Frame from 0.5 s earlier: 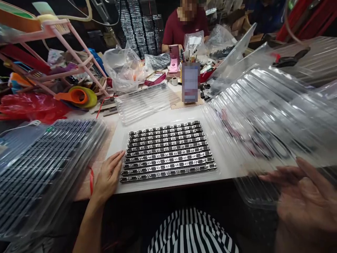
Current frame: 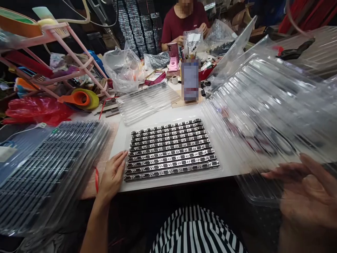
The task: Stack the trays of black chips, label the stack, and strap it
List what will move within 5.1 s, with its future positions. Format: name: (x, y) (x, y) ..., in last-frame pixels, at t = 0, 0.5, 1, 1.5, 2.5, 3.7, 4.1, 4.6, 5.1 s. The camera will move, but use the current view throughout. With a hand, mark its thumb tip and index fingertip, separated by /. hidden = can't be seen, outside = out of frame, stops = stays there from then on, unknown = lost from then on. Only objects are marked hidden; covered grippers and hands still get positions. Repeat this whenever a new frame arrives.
tray of black chips: (171, 149) (171, 149) (171, 149) (164, 152) hidden (166, 156) (163, 154) stops
clear ribbed plastic tray cover: (269, 123) (199, 143) (177, 148) (167, 149) hidden (170, 150) (89, 121) (68, 147) (68, 147)
left hand: (124, 162)/(128, 151) (112, 161)/(118, 150) (121, 162)/(124, 152) (124, 161)/(126, 150) unknown
right hand: (325, 184)/(299, 159) (241, 134)/(242, 118) (208, 133)/(209, 124) (205, 138)/(196, 127) unknown

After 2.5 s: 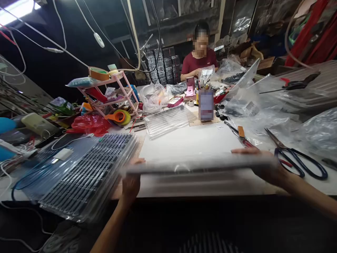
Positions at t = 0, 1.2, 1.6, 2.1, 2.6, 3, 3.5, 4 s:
clear ribbed plastic tray cover: hidden (188, 164) (127, 133) (110, 152) stops

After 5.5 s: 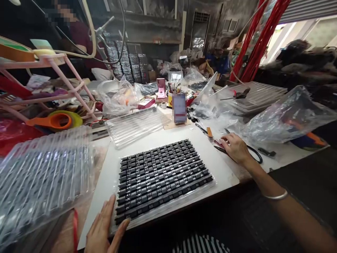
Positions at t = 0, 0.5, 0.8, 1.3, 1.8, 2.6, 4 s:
orange-handled utility knife: (210, 133) (200, 129) (145, 153) (130, 158) (129, 161) (187, 140) (146, 153)
left hand: (124, 219)/(114, 196) (110, 200)/(114, 186) (118, 192)/(123, 180) (124, 194)/(127, 181) (128, 193)/(127, 181) (118, 210)/(113, 188) (162, 186)/(151, 172)
right hand: (219, 140)/(219, 140) (196, 134)/(197, 128) (139, 156)/(144, 158) (123, 165)/(125, 150) (122, 166)/(128, 154) (178, 143)/(182, 128) (141, 156)/(141, 144)

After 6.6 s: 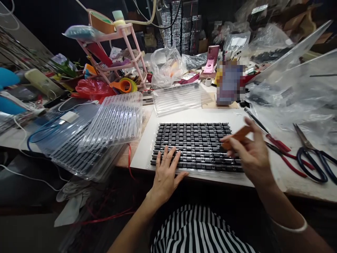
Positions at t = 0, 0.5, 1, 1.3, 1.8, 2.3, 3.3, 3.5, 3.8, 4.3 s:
orange-handled utility knife: (235, 138) (187, 135) (186, 135) (186, 135) (270, 140) (277, 152) (260, 146) (261, 147) stops
left hand: (185, 170)/(180, 152) (187, 171)/(182, 154) (187, 171)/(182, 154) (187, 171)/(182, 154) (194, 169)/(188, 150) (205, 170)/(201, 150) (206, 170)/(203, 150) (206, 170)/(203, 150) (196, 168)/(197, 149) (168, 165)/(161, 145)
right hand: (231, 140)/(244, 120) (182, 137)/(185, 122) (182, 138)/(183, 123) (182, 138)/(183, 122) (265, 137)/(280, 126) (274, 149)/(288, 138) (259, 145)/(268, 135) (259, 146)/(269, 135) stops

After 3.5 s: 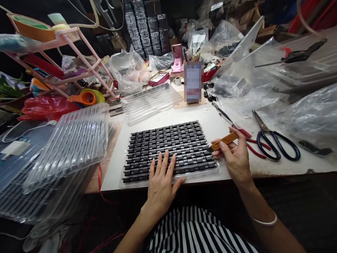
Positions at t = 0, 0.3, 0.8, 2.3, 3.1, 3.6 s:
orange-handled utility knife: (223, 142) (224, 142) (224, 144) (223, 148) (228, 147) (229, 147)
left hand: (181, 175)/(175, 156) (170, 176)/(167, 157) (142, 180)/(131, 160) (139, 179)/(123, 162) (138, 180)/(121, 168) (136, 178)/(118, 169)
right hand: (221, 142)/(229, 129) (220, 143)/(230, 129) (221, 144)/(230, 130) (220, 150)/(227, 134) (222, 146)/(230, 135) (223, 146)/(233, 134)

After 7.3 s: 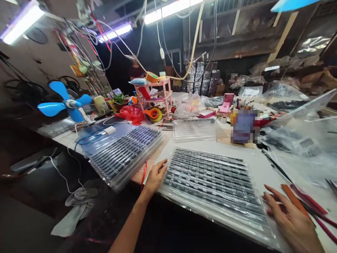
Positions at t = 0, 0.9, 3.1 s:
tray of black chips: (211, 186) (206, 179) outside
clear ribbed plastic tray cover: (212, 183) (208, 176) outside
left hand: (168, 168)/(168, 162) (172, 162)/(170, 154) outside
right hand: (267, 196)/(266, 190) (257, 177)/(252, 171) unknown

